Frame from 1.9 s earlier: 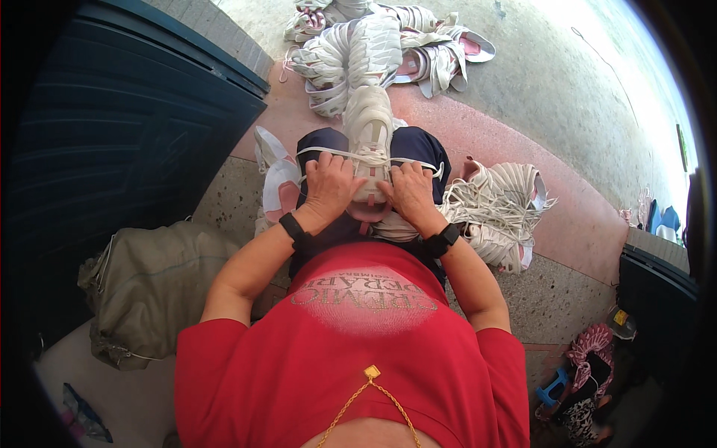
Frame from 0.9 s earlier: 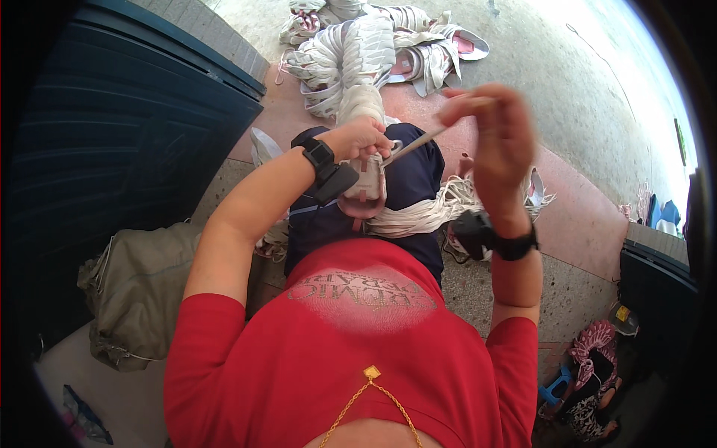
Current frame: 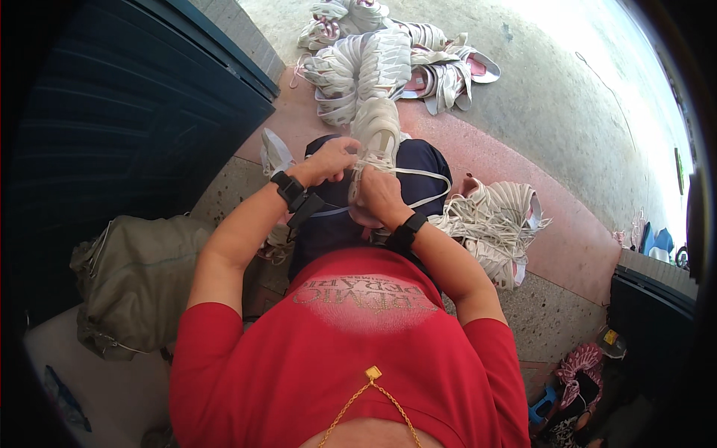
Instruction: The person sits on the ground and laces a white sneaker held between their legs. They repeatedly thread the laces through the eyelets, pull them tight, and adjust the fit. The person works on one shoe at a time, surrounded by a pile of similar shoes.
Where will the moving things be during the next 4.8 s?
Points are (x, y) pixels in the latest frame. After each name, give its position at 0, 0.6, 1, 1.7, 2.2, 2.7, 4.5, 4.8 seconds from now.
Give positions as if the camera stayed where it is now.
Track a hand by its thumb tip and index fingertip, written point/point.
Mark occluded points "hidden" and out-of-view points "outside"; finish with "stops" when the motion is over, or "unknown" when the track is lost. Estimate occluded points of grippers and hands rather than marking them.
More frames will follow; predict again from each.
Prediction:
flat white shoelace: (387, 168) (431, 176) (430, 169) (358, 170) (376, 172) (377, 171) (379, 166) (373, 157)
left hand: (354, 161)/(358, 147) (373, 164)/(376, 162) (378, 153)/(376, 162) (317, 142)/(317, 153) (367, 179)/(363, 175) (373, 183)/(367, 175) (375, 164)/(374, 166) (388, 177)/(386, 172)
right hand: (360, 184)/(368, 181) (667, 232)/(658, 248) (620, 164)/(610, 168) (391, 186)/(393, 186) (383, 183)/(385, 179) (382, 175)/(381, 164) (384, 164)/(376, 159) (378, 159)/(371, 154)

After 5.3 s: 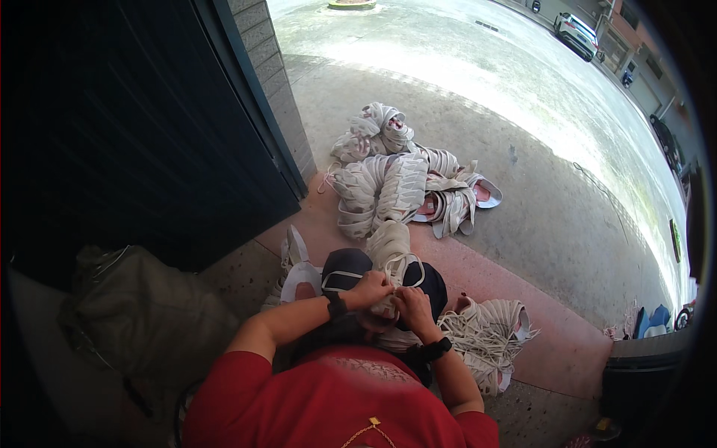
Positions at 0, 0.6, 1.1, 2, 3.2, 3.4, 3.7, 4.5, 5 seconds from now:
flat white shoelace: (394, 278) (392, 288) (388, 287) (395, 288) (393, 286) (391, 288) (386, 284) (378, 284) (388, 283)
left hand: (394, 287)/(387, 287) (383, 273)/(381, 277) (281, 199)/(287, 204) (387, 287)/(386, 281) (387, 292)/(392, 288) (387, 292)/(391, 288) (358, 237)/(359, 242) (304, 208)/(310, 204) (368, 284)/(366, 284)
right hand: (395, 299)/(398, 295) (426, 299)/(419, 300) (484, 311)/(479, 310) (405, 292)/(411, 281) (391, 289)/(388, 287) (391, 291)/(386, 286) (400, 286)/(397, 279) (412, 308)/(409, 311) (407, 300)/(405, 297)

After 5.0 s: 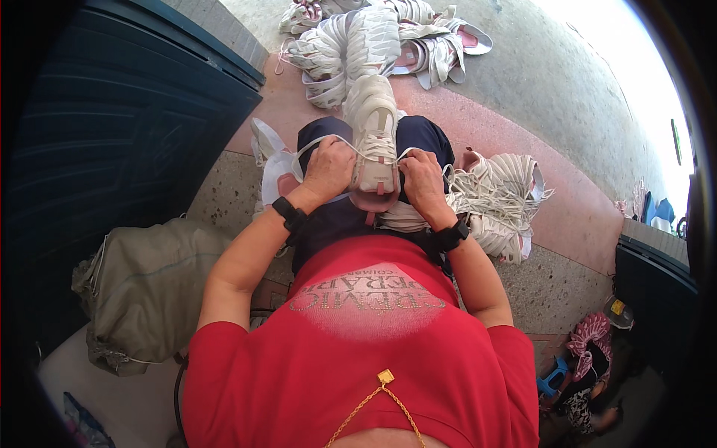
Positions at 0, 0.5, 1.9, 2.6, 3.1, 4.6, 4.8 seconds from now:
flat white shoelace: (378, 151) (376, 152) (459, 167) (379, 152) (426, 155) (374, 153) (375, 153)
left hand: (353, 158)/(350, 159) (358, 161)/(353, 154) (413, 151)/(415, 130) (346, 159)/(343, 159) (387, 152)/(389, 143) (347, 169)/(344, 166) (347, 169)/(344, 170)
right hand: (406, 167)/(402, 164) (397, 166)/(402, 165) (629, 168)/(621, 152) (362, 173)/(369, 172) (643, 108)/(639, 137) (398, 170)/(401, 165) (398, 169)/(401, 167)

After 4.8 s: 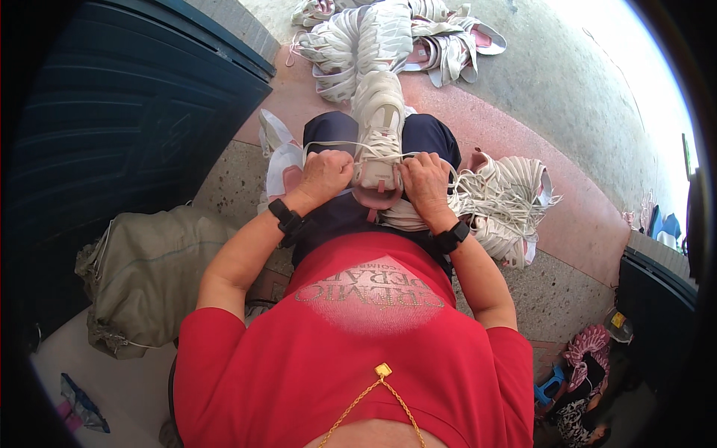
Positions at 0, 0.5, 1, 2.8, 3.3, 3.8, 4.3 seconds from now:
flat white shoelace: (380, 149) (384, 149) (391, 152) (384, 149) (381, 148) (404, 159) (395, 155)
left hand: (351, 164)/(348, 165) (363, 173)/(356, 165) (380, 157)/(376, 150) (353, 152)/(357, 150) (350, 159)/(349, 155) (366, 153)/(365, 142) (381, 103)/(387, 117)
right hand: (402, 167)/(406, 165) (400, 175)/(404, 169) (406, 179)/(401, 172) (385, 168)/(382, 172) (362, 173)/(365, 168) (545, 153)/(540, 175) (544, 115)/(532, 124)

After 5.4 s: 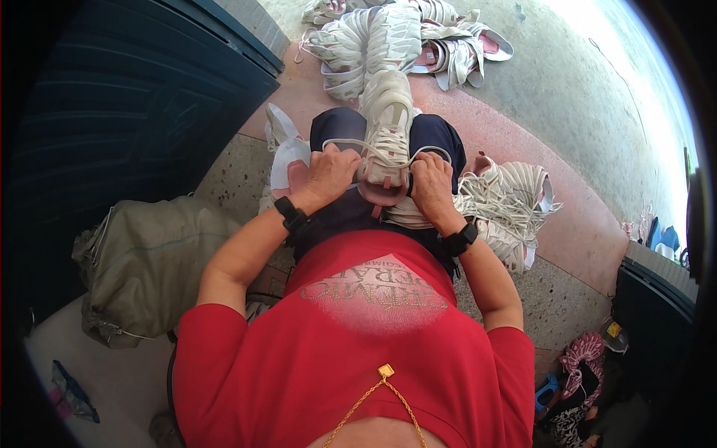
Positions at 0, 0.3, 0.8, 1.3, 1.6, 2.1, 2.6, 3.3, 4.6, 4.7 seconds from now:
white and pink sneaker upper: (290, 167) (290, 167) (290, 167) (290, 167) (296, 168) (300, 169) (254, 121) (335, 127) (385, 144) (389, 142)
left hand: (357, 162)/(354, 162) (369, 164)/(363, 162) (367, 170)/(363, 165) (387, 156)/(386, 150) (350, 107)/(345, 104) (289, 173)/(284, 169) (225, 124)/(222, 135) (302, 154)/(311, 154) (362, 208)/(387, 187) (366, 203)/(392, 184)
right hand: (416, 174)/(414, 167) (410, 173)/(410, 168) (415, 173)/(417, 173) (409, 167)/(408, 162) (446, 112)/(449, 109) (435, 233)/(432, 230) (441, 201)/(433, 197) (327, 160)/(322, 151) (401, 189)/(391, 183) (408, 186)/(397, 182)

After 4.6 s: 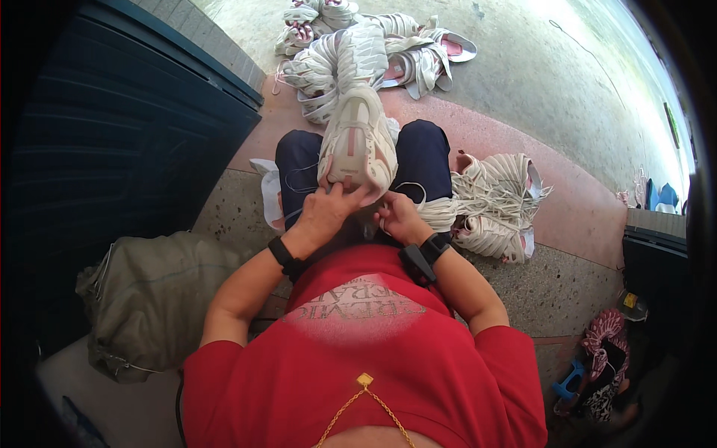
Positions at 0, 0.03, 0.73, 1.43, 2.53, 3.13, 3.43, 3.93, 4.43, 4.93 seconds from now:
flat white shoelace: (411, 187) (412, 187) (398, 166) (359, 113) (418, 158) (421, 139) (422, 139) (419, 140) (347, 141) (398, 110)
left hand: (347, 214)/(366, 188) (350, 208)/(370, 185) (351, 180)/(340, 167) (350, 116)/(377, 126) (373, 166)/(374, 168) (364, 155)/(367, 136) (361, 153)/(367, 133) (359, 147)/(369, 128) (152, 137)/(150, 136) (34, 219)/(37, 216)
right hand: (383, 192)/(373, 189) (389, 188)/(378, 186) (379, 183)/(386, 169) (372, 144)/(368, 146) (469, 82)/(462, 78) (378, 147)/(382, 150) (373, 152)/(375, 155) (368, 149)/(370, 142) (512, 154)/(507, 152) (675, 228)/(675, 215)

